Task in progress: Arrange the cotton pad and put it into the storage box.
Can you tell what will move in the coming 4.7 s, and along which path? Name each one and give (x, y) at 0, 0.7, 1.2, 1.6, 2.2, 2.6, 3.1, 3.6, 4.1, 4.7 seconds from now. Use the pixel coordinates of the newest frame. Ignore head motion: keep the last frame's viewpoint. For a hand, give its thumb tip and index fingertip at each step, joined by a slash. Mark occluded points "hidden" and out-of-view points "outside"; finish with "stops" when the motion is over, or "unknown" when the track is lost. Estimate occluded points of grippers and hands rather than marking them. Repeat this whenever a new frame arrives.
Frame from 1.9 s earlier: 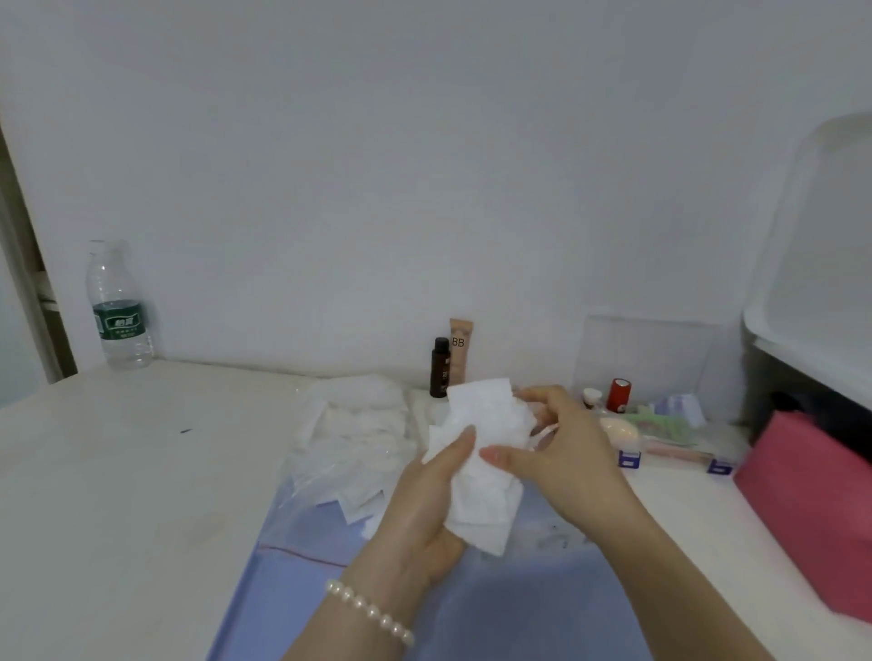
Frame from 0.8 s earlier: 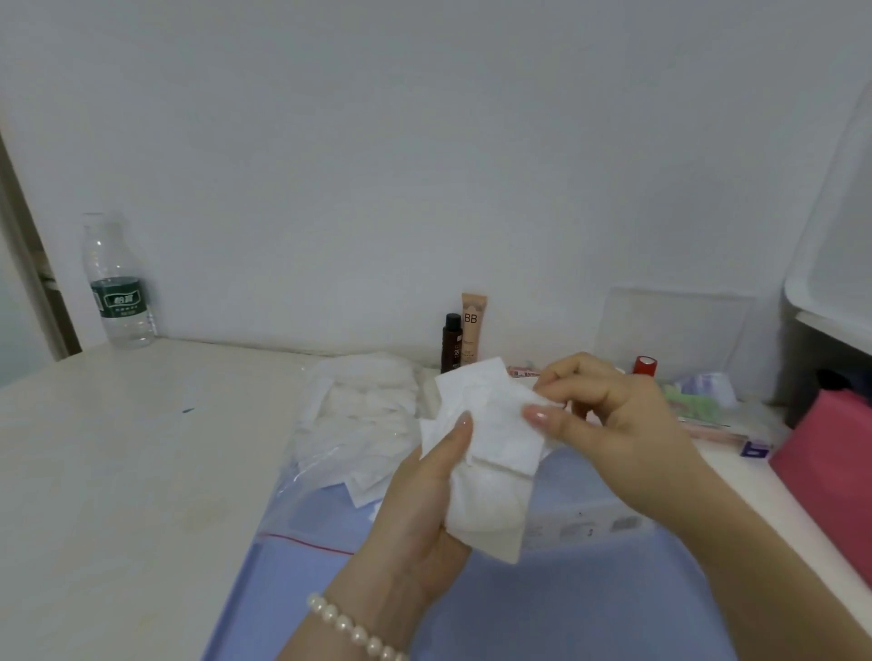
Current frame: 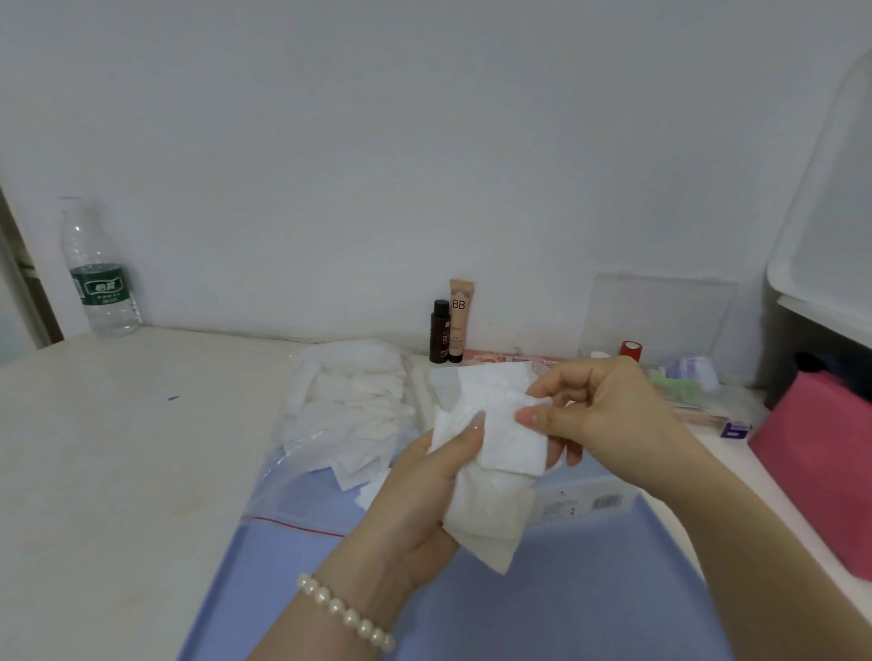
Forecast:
stack of white cotton pads: (492, 457) (486, 455) (490, 436) (480, 426) (479, 425) (478, 427) (490, 437) (495, 447) (492, 452) (493, 438)
left hand: (491, 417)/(512, 409) (474, 400)/(512, 402) (462, 399)/(496, 406) (447, 392)/(495, 384) (448, 394)/(496, 389) (441, 396)/(494, 395) (487, 406)/(506, 383) (491, 416)/(519, 392) (470, 409)/(524, 397) (470, 411)/(487, 390)
right hand: (513, 415)/(521, 408) (496, 405)/(498, 392) (624, 401)/(589, 364) (495, 404)/(505, 393) (494, 395)/(507, 374) (495, 397)/(523, 405) (499, 416)/(510, 395) (500, 407)/(510, 393) (494, 412)/(508, 397) (577, 359)/(568, 342)

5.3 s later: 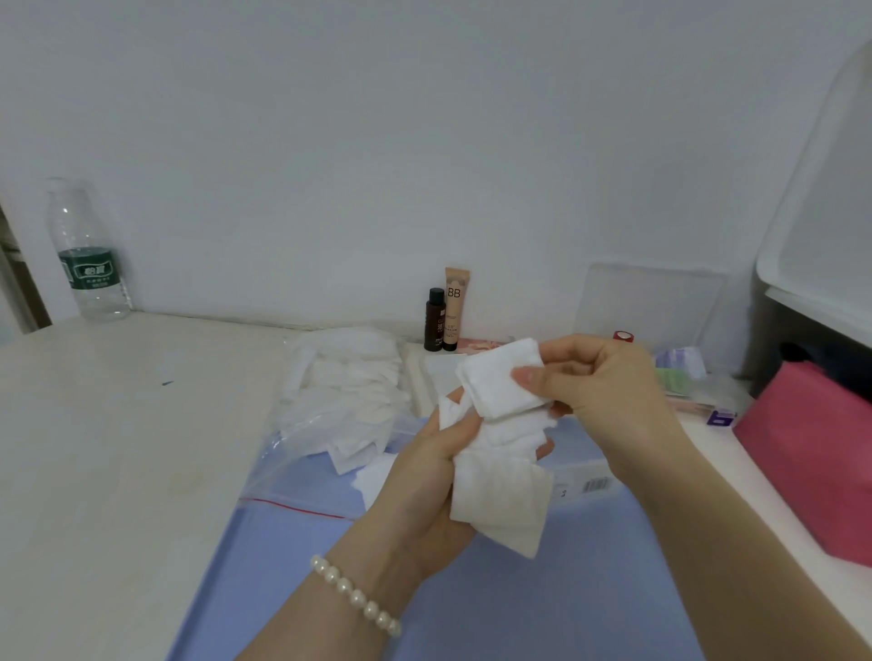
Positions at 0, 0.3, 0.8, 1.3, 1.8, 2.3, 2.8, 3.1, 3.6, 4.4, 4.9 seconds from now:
stack of white cotton pads: (501, 436) (501, 439) (501, 447) (503, 419) (498, 433) (492, 430) (488, 426) (483, 421) (486, 422) (502, 425) (486, 398)
left hand: (494, 403)/(519, 373) (506, 415)/(533, 383) (522, 439)/(530, 387) (497, 415)/(511, 397) (488, 398)/(516, 376) (472, 391)/(509, 380) (466, 389)/(505, 375) (462, 384)/(502, 365) (460, 385)/(500, 375) (470, 392)/(516, 395) (454, 393)/(469, 370)
right hand: (511, 371)/(520, 355) (510, 373)/(513, 348) (507, 382)/(511, 355) (587, 342)/(557, 331) (516, 375)/(514, 362) (498, 381)/(499, 352) (496, 380)/(506, 372) (486, 377)/(499, 364) (490, 376)/(506, 326) (604, 361)/(557, 341) (565, 390)/(516, 369)

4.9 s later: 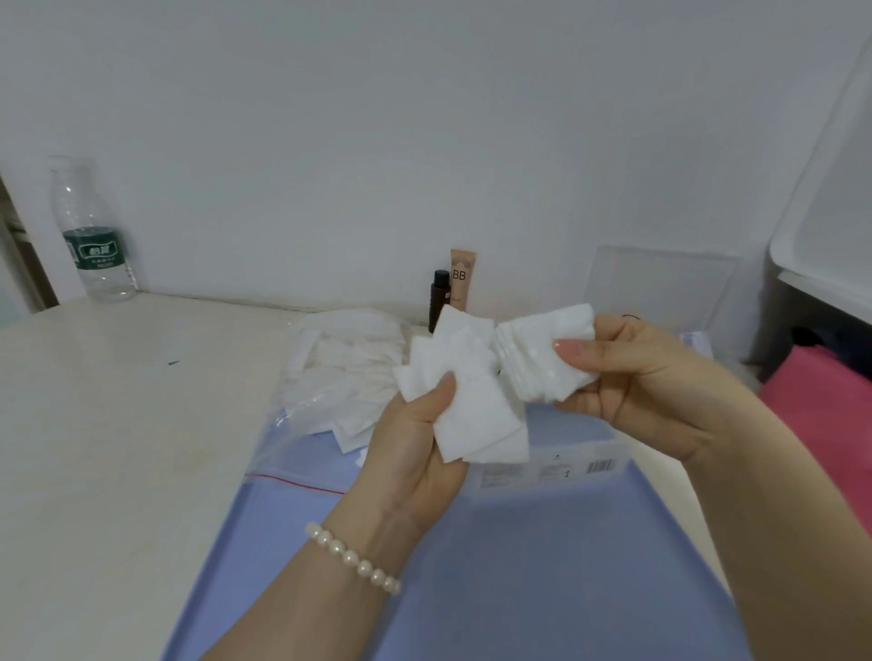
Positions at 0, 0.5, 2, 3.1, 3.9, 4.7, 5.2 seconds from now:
stack of white cotton pads: (490, 377) (464, 382) (473, 366) (496, 413) (519, 399) (507, 409) (495, 409)
left hand: (458, 373)/(474, 350) (441, 357)/(470, 347) (443, 359)/(468, 340) (471, 387)/(522, 395) (511, 407)/(518, 371) (481, 380)/(536, 366) (479, 375)/(524, 364)
right hand: (571, 367)/(522, 348) (493, 412)/(484, 389) (614, 354)/(554, 329) (501, 443)/(497, 407) (546, 406)/(538, 371) (506, 406)/(502, 354) (497, 417)/(501, 389)

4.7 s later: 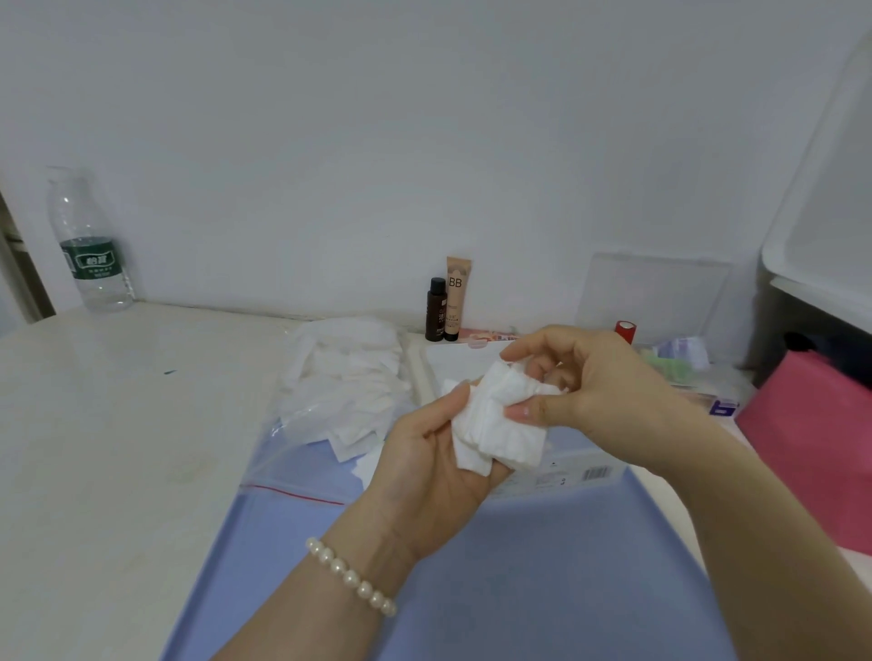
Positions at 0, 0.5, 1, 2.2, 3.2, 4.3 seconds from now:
stack of white cotton pads: (501, 417) (489, 418) (509, 383) (478, 393) (507, 448) (534, 454)
left hand: (476, 389)/(530, 374) (474, 384)/(519, 372) (483, 392)/(495, 366) (450, 362)/(497, 357) (495, 406)/(518, 401) (522, 518)/(553, 458)
right hand: (501, 414)/(496, 363) (491, 426)/(494, 397) (624, 383)/(577, 344) (481, 390)/(504, 368) (524, 460)/(519, 430) (535, 413)/(515, 400)

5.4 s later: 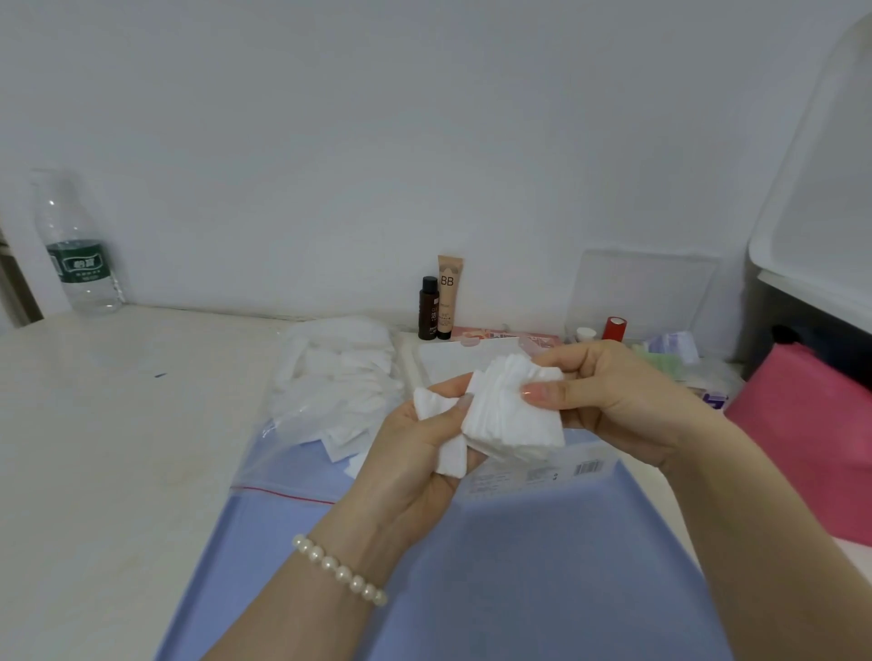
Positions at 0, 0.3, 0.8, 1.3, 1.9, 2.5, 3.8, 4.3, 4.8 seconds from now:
stack of white cotton pads: (504, 412) (498, 410) (494, 408) (528, 379) (490, 402) (480, 403) (516, 402) (523, 410) (465, 416)
left hand: (476, 395)/(487, 373) (475, 390)/(491, 368) (473, 384)/(497, 366) (487, 406)/(497, 397) (488, 392)/(490, 400) (478, 395)/(457, 404) (521, 407)/(488, 339) (451, 392)/(468, 341) (465, 429)/(446, 368)
right hand: (529, 401)/(503, 385) (513, 403)/(496, 384) (501, 392)/(499, 385) (541, 364)/(541, 357) (490, 394)/(491, 374) (486, 375)/(476, 375) (506, 396)/(501, 381) (520, 399)/(532, 390) (472, 397)/(496, 396)

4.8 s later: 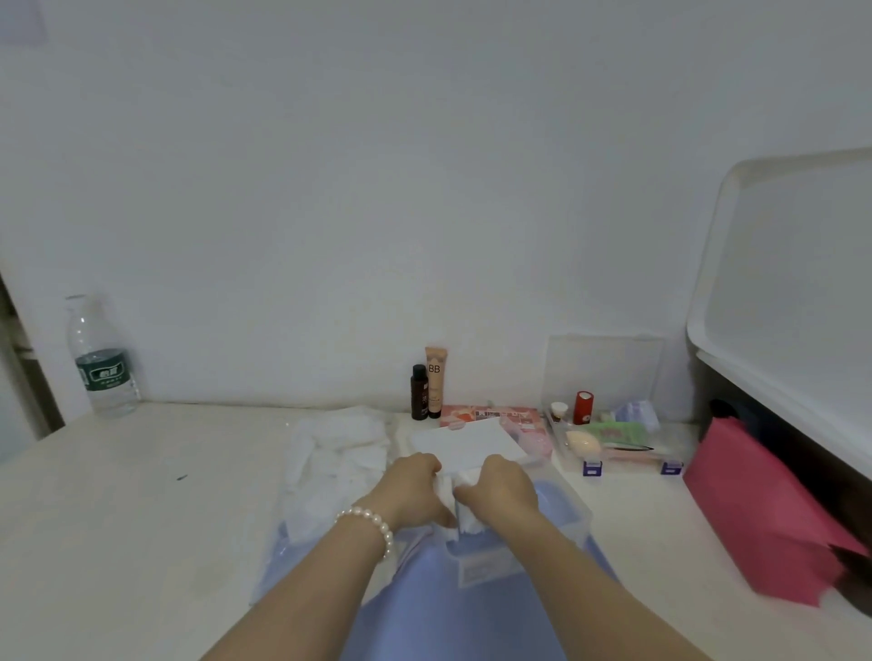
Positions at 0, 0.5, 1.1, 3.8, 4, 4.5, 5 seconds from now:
loose bunch of white cotton pads: hidden hidden hidden hidden (345, 523) (376, 545) (386, 553)
left hand: (456, 519)/(437, 459) (460, 530)/(445, 472) (472, 519)/(448, 499) (293, 527)/(346, 482) (290, 517)/(338, 466) (321, 550)/(351, 515) (333, 609)/(347, 573)
right hand: (460, 486)/(482, 482) (466, 460)/(462, 484) (465, 485)/(478, 498) unknown

